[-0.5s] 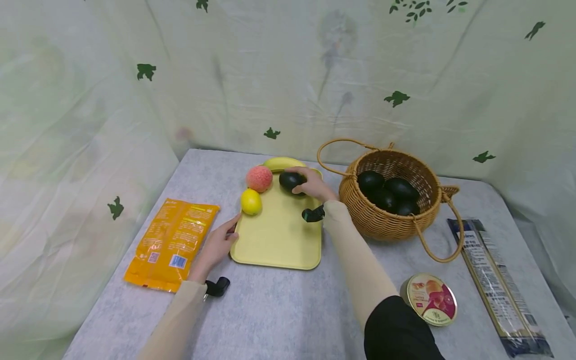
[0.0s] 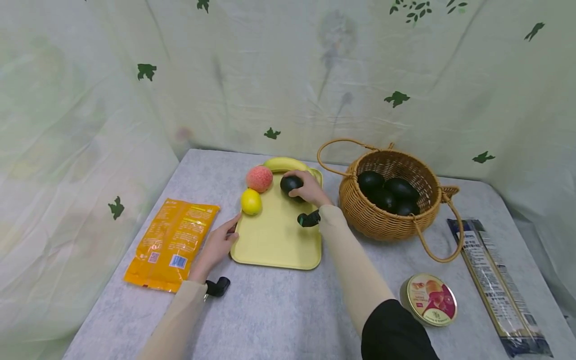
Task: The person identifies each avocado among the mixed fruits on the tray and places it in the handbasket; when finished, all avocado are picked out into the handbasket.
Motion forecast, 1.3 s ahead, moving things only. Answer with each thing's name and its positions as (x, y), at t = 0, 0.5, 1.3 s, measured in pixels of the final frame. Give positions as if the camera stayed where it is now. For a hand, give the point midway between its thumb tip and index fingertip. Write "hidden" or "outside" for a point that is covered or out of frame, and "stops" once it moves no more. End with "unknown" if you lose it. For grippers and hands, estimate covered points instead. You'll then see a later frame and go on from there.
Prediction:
dark green avocado: (292, 187) (297, 166) (371, 157)
right hand: (278, 184) (283, 158) (363, 144)

